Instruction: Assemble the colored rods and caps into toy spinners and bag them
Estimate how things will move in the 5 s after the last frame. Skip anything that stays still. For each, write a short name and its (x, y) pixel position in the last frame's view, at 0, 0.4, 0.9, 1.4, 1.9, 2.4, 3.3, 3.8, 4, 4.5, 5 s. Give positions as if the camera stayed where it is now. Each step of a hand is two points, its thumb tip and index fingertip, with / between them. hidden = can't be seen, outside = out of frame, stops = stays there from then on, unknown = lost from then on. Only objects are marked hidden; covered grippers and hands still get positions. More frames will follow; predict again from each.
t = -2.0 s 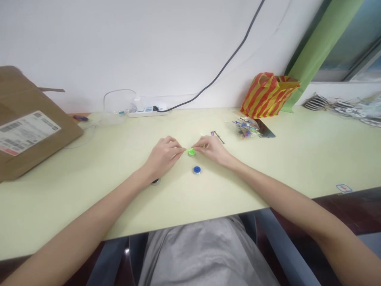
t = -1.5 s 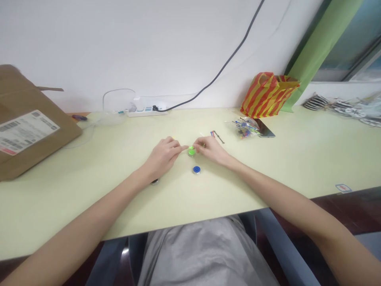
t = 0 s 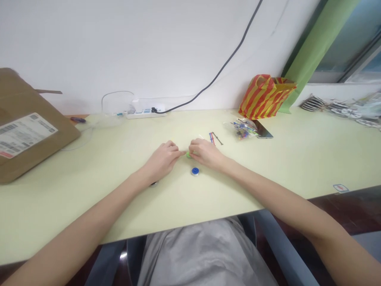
green round cap: (189, 155) (192, 148) (187, 146) (183, 147) (183, 149) (184, 148) (186, 151) (185, 149) (186, 149) (181, 140) (180, 143)
green thin rod: (188, 153) (191, 147) (186, 142) (180, 145) (175, 150) (186, 147) (188, 149) (189, 147) (189, 148) (174, 141) (172, 144)
left hand: (179, 156)/(188, 156) (180, 152)/(185, 138) (190, 154)/(191, 155) (187, 153)/(186, 153) (186, 156)/(184, 158) (186, 155)/(186, 158) (185, 157)/(185, 158) (183, 155)/(185, 152) (182, 155)/(183, 153) (160, 141)/(161, 143) (167, 149)/(169, 145)
right hand: (190, 154)/(192, 157) (192, 148)/(192, 151) (186, 145)/(190, 147) (185, 151)/(188, 150) (185, 154)/(189, 152) (185, 152)/(189, 147) (195, 154)/(189, 152) (189, 151)/(188, 149) (187, 152)/(186, 150) (182, 142)/(182, 143) (181, 143)/(181, 144)

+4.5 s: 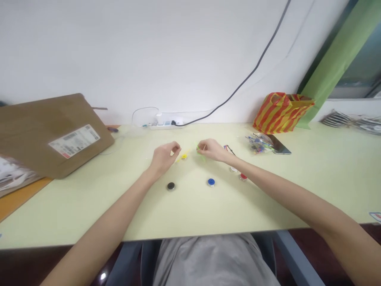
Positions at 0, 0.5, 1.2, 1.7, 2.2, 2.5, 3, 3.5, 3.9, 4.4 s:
green round cap: (199, 150) (197, 153) (192, 157) stops
white round cap: (233, 169) (233, 169) (233, 169) (233, 169) (221, 165) (213, 162) (205, 160) (200, 162) stops
white thin rod: hidden hidden hidden (220, 149) (220, 149) (220, 149) (218, 148) (216, 148) (212, 155) (210, 157)
left hand: (181, 150)/(182, 151) (186, 158)/(188, 154) (182, 153)/(185, 154) (185, 150)/(188, 151) (190, 151)/(194, 148) (200, 158)/(203, 157) (206, 164)/(206, 161) (198, 163)/(202, 164) (203, 165)/(203, 163) (204, 166)/(204, 166)
right hand: (200, 152)/(200, 153) (198, 152)/(198, 154) (195, 155)/(191, 152) (230, 149)/(226, 150) (225, 168)/(226, 167) (217, 164)/(213, 164) (208, 163)/(207, 157) (221, 157)/(217, 158) (217, 158)/(213, 158) (214, 158)/(215, 160)

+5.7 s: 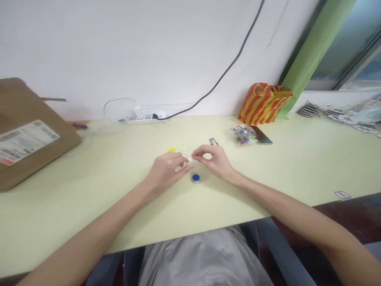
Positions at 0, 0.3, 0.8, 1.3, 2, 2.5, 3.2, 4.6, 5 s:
white round cap: (189, 160) (189, 159) (191, 160) (190, 159) (188, 159) (191, 158) (192, 159) (189, 155) (178, 157)
white thin rod: (190, 158) (190, 158) (191, 159) (189, 158) (187, 158) (190, 158) (191, 158) (184, 156) (176, 157)
left hand: (192, 166)/(186, 167) (191, 164)/(187, 166) (192, 165)/(187, 168) (192, 164)/(187, 167) (190, 161)/(186, 169) (192, 164)/(192, 166) (189, 163)/(191, 164) (172, 151)/(174, 155) (164, 150)/(170, 151)
right hand: (193, 157)/(193, 159) (194, 158)/(192, 159) (195, 157)/(192, 161) (197, 157)/(188, 158) (193, 164)/(183, 158) (196, 161)/(187, 156) (196, 160)/(185, 154) (183, 159)/(185, 156) (176, 161)/(174, 160)

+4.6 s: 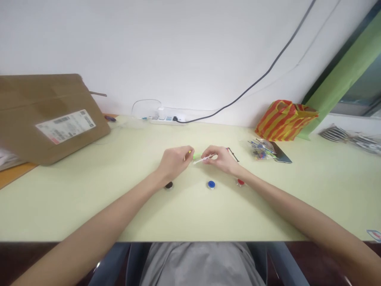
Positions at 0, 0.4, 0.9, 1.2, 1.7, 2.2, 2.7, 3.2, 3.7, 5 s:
white round cap: (207, 160) (195, 160) (191, 153) stops
white thin rod: (203, 160) (193, 160) (190, 153) (192, 149) stops
blue round cap: (211, 184) (211, 184) (211, 184) (211, 184) (211, 164) (200, 167) (203, 166) (204, 167) stops
blue thin rod: (228, 152) (228, 152) (228, 152) (228, 152) (228, 152) (229, 156) (222, 163) (214, 160) (213, 165) (209, 166)
left hand: (193, 154)/(193, 158) (184, 151)/(188, 152) (178, 150)/(184, 146) (183, 152)/(191, 147) (204, 172)/(210, 164) (199, 166)/(203, 166) (207, 171)/(197, 173) (208, 172)/(197, 175) (210, 174)/(195, 179) (206, 171)/(203, 175)
right hand: (202, 163)/(203, 160) (192, 163)/(191, 162) (196, 154)/(189, 150) (207, 181)/(203, 173) (211, 169)/(209, 166) (229, 154)/(224, 153) (222, 159)/(221, 161) (224, 157)/(220, 162) (211, 165)/(209, 166) (213, 166)/(210, 169)

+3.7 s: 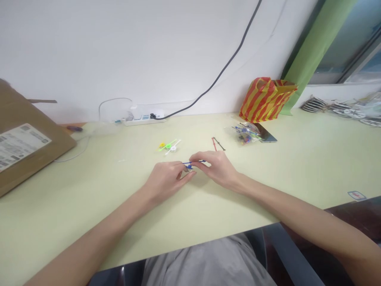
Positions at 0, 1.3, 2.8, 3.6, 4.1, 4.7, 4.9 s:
blue round cap: (189, 167) (189, 167) (188, 166) (177, 155) (179, 150) stops
blue thin rod: (194, 162) (190, 164) (189, 165) (176, 154) (179, 148) stops
red round cap: (227, 173) (227, 173) (227, 173) (227, 173) (227, 173) (197, 166) (191, 164)
left hand: (193, 172)/(179, 180) (188, 170)/(188, 174) (183, 168)/(187, 171) (158, 150)/(160, 154) (170, 158)/(171, 163) (186, 167)/(193, 168) (187, 170)/(196, 162)
right hand: (193, 163)/(190, 164) (194, 163)/(191, 167) (192, 170)/(186, 168) (179, 155)/(176, 155) (204, 147)/(201, 146) (197, 163)/(197, 165) (211, 146)/(206, 146)

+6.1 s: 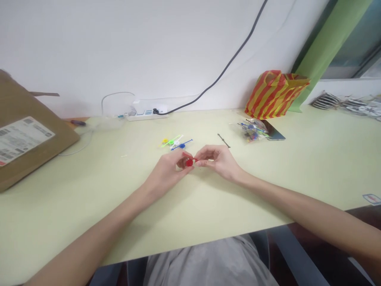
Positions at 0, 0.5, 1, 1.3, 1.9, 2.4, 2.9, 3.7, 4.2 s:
red thin rod: (194, 160) (188, 171) (190, 168) (194, 166) (193, 165) (193, 166) (194, 166) (192, 159) (185, 159)
left hand: (194, 165)/(193, 163) (198, 168)/(199, 161) (198, 167)/(203, 160) (201, 169)/(205, 157) (196, 166)/(204, 158) (195, 167)/(203, 160) (194, 167)/(203, 161) (196, 161)/(198, 158) (196, 165)/(192, 162)
right hand: (193, 164)/(196, 161) (193, 166)/(196, 166) (194, 164)/(198, 166) (196, 164)/(199, 156) (198, 166)/(188, 154) (200, 167)/(189, 155) (200, 167)/(191, 161) stops

